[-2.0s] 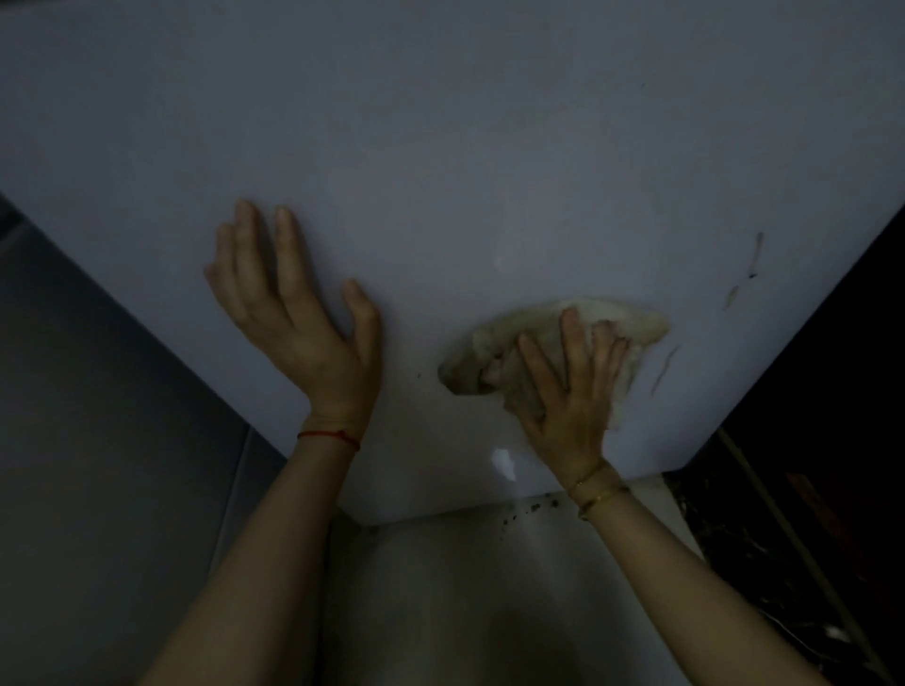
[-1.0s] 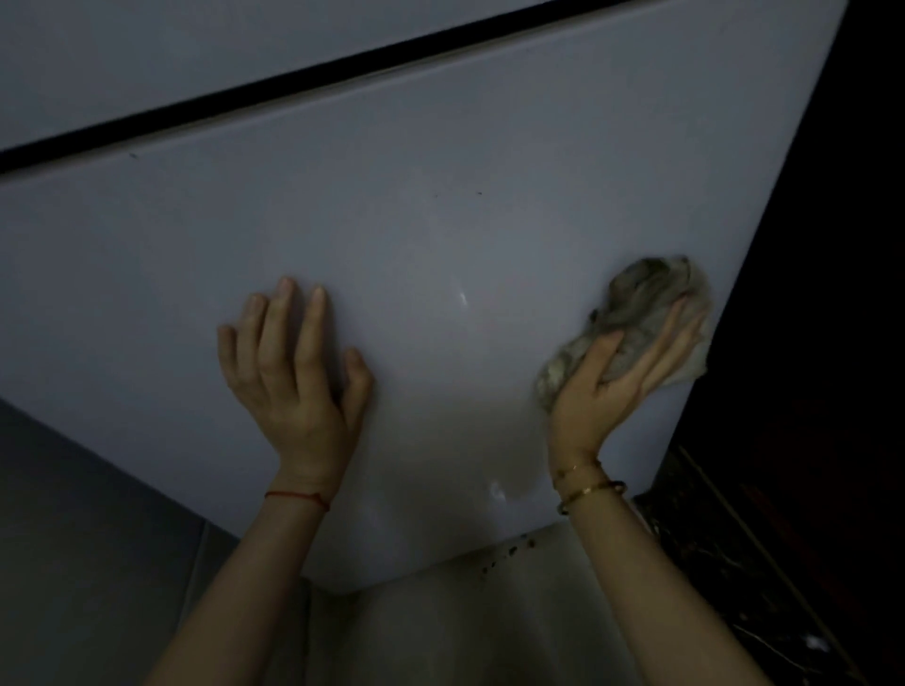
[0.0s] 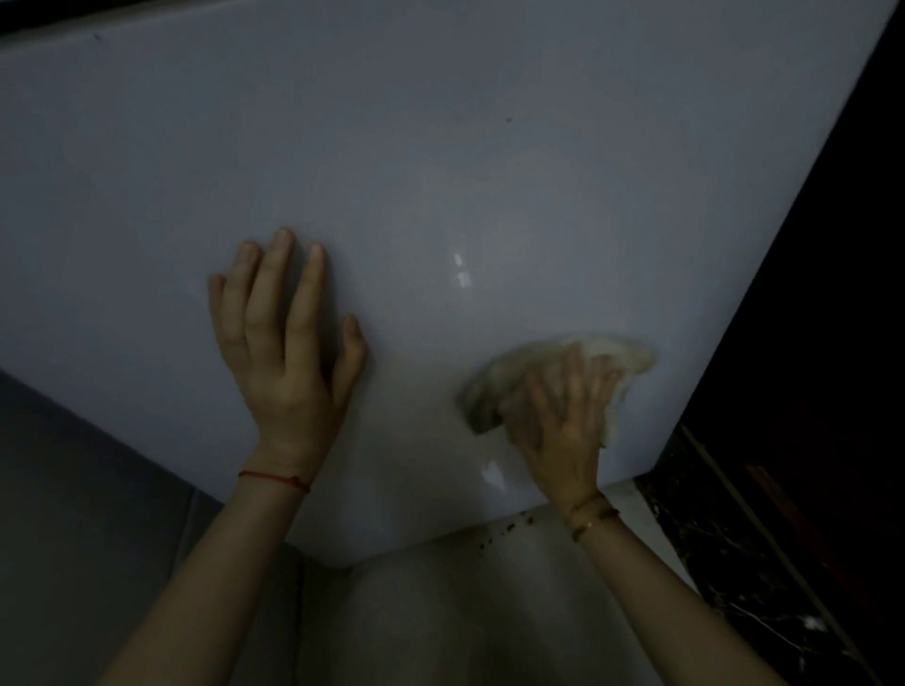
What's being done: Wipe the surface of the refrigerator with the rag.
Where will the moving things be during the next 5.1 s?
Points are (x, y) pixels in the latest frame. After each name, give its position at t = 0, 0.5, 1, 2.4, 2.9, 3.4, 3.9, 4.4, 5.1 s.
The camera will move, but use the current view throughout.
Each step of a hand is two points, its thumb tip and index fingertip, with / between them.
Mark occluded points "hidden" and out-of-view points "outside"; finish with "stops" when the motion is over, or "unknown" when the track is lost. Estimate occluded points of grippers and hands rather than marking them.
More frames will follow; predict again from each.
gray cleaning rag: (554, 382) (523, 366) (542, 283) (569, 189) (553, 160) (591, 112) (564, 313) (498, 407) (499, 267)
left hand: (328, 302)/(287, 249) (298, 358)/(251, 314) (299, 357)/(242, 316) (292, 337)/(230, 298) (267, 306)/(182, 254) (268, 305)/(182, 254) (271, 326)/(193, 284) (278, 361)/(209, 323) (279, 361)/(212, 323)
right hand: (510, 397)/(523, 357) (483, 391)/(479, 351) (476, 304)/(508, 229) (503, 199)/(558, 110) (478, 182)/(527, 80) (499, 133)/(565, 28) (502, 335)/(526, 277) (476, 427)/(463, 399) (425, 286)/(457, 212)

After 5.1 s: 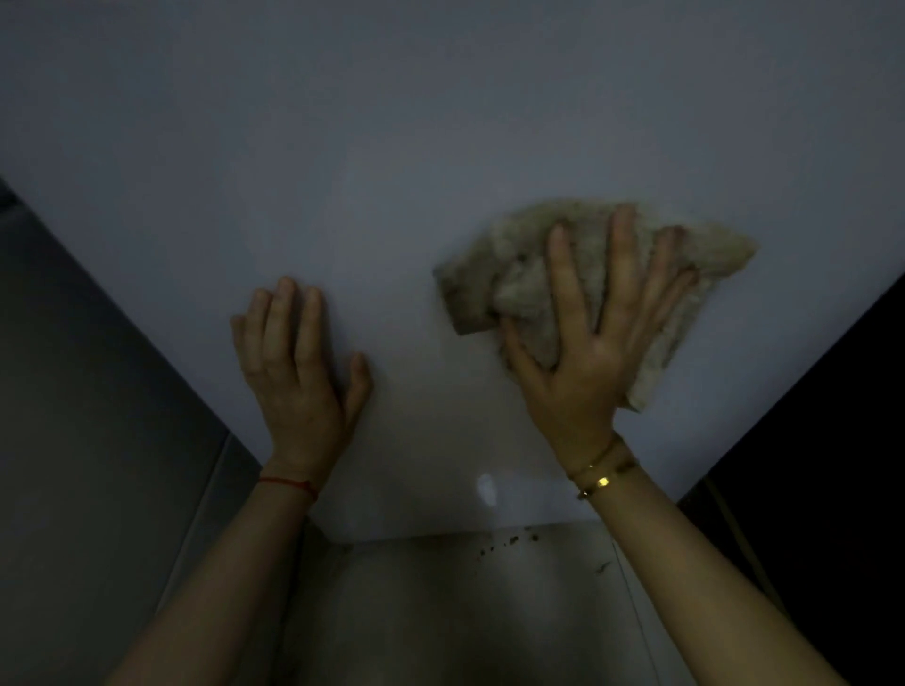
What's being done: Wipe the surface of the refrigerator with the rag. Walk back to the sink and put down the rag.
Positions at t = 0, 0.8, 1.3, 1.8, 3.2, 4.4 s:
gray cleaning rag: (591, 287) (465, 309) (495, 243) (563, 323) hidden hidden
left hand: (347, 337)/(296, 289) (314, 343)/(248, 290) (318, 340)/(253, 293) (190, 234)/(209, 228) unknown
right hand: (511, 291)/(561, 225) (403, 334)/(405, 272) (435, 264)/(438, 189) (623, 331)/(541, 223) unknown

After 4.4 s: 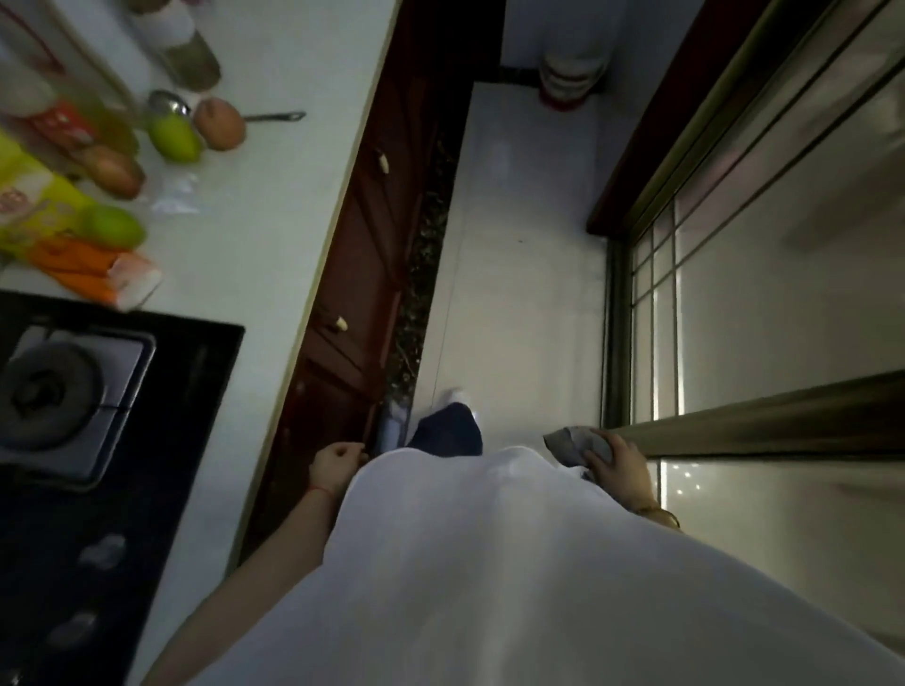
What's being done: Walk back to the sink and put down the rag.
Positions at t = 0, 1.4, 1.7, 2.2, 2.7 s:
gray cleaning rag: (580, 450) (553, 34) outside outside outside
left hand: (362, 444)/(365, 446) (433, 75)/(437, 87) outside/(377, 3) outside (317, 16)/(305, 25)
right hand: (585, 457)/(591, 437) (563, 32)/(553, 24) outside outside outside

